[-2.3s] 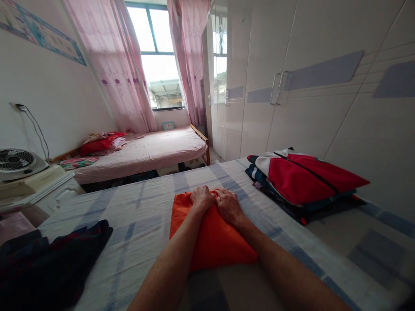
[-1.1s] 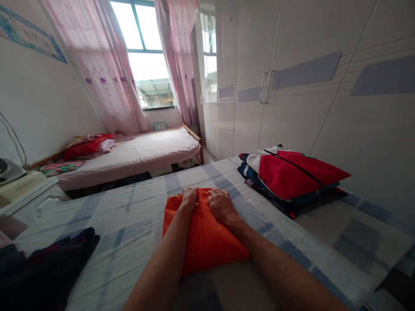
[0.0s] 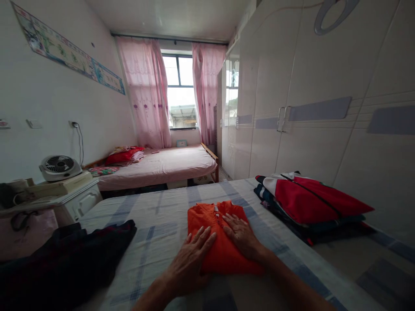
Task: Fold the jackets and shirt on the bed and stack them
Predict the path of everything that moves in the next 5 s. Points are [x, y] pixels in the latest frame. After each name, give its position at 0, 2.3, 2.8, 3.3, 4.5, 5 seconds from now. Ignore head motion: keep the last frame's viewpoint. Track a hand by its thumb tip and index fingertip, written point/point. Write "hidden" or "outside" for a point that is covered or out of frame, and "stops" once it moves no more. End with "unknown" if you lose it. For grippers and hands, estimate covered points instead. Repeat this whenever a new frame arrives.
orange shirt: [220, 237] hidden [312, 192] stops
dark patterned jacket: [62, 263] [62, 263] [62, 263] [62, 263] [58, 279] [20, 296]
left hand: [203, 274]/[216, 235] [210, 254]/[217, 241] [211, 254]/[216, 248] [212, 253]/[217, 250] [71, 262]/[71, 257] unknown

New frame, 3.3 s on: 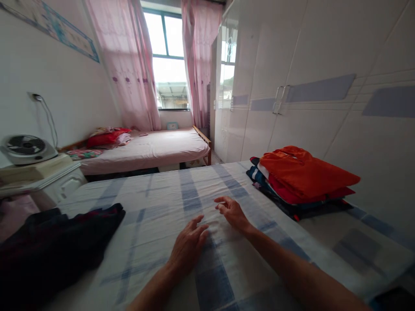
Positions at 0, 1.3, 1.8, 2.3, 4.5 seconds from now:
dark patterned jacket: [55, 251] [3, 282] outside outside [171, 224]
left hand: [204, 231]/[210, 228] [44, 251]/[44, 245] unknown
right hand: [220, 206]/[214, 202] [212, 212]/[210, 211] [213, 213]/[210, 212] [212, 212]/[210, 212] [232, 190]/[231, 186]

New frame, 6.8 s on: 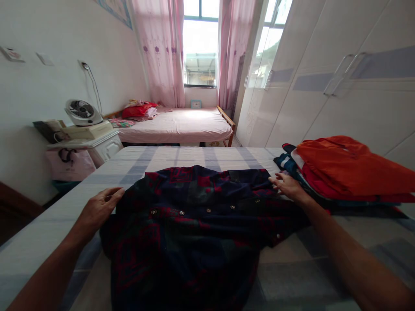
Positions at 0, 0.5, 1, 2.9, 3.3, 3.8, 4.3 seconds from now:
dark patterned jacket: [198, 229] [196, 232] [211, 201] [206, 190] [202, 189] [207, 186] [210, 222]
left hand: [127, 191]/[126, 191] [134, 182]/[136, 181] [145, 148]/[141, 143] [139, 201]/[144, 187] [164, 188]/[157, 185] [149, 176]/[150, 179] [143, 198]/[145, 199]
right hand: [268, 178]/[271, 175] [276, 170]/[276, 167] [262, 148]/[266, 139] [286, 180]/[281, 180] [260, 175]/[265, 181] [275, 155]/[274, 156] [295, 185]/[295, 186]

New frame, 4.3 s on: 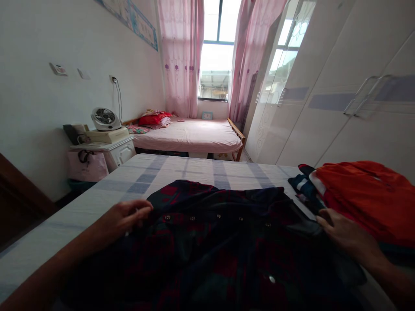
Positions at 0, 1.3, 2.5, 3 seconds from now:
dark patterned jacket: [217, 251] [224, 252] [198, 235] [200, 242]
left hand: [149, 213]/[151, 212] [146, 234]/[150, 225] [143, 181]/[142, 184] [152, 187]/[150, 184]
right hand: [317, 215]/[316, 215] [330, 223]/[325, 221] [231, 149]/[230, 141] [272, 227]/[268, 215]

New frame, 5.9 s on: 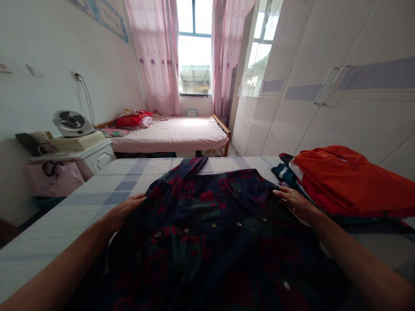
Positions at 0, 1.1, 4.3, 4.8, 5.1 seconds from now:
dark patterned jacket: [211, 242] [207, 236] [202, 224] [202, 122] [199, 200]

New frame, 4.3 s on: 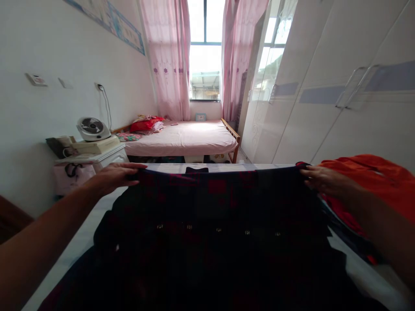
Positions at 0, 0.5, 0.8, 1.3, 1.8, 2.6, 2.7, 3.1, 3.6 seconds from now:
dark patterned jacket: [211, 238] [212, 128] [207, 210] [211, 208] [211, 215] [214, 217] [213, 215] [214, 215] [214, 211]

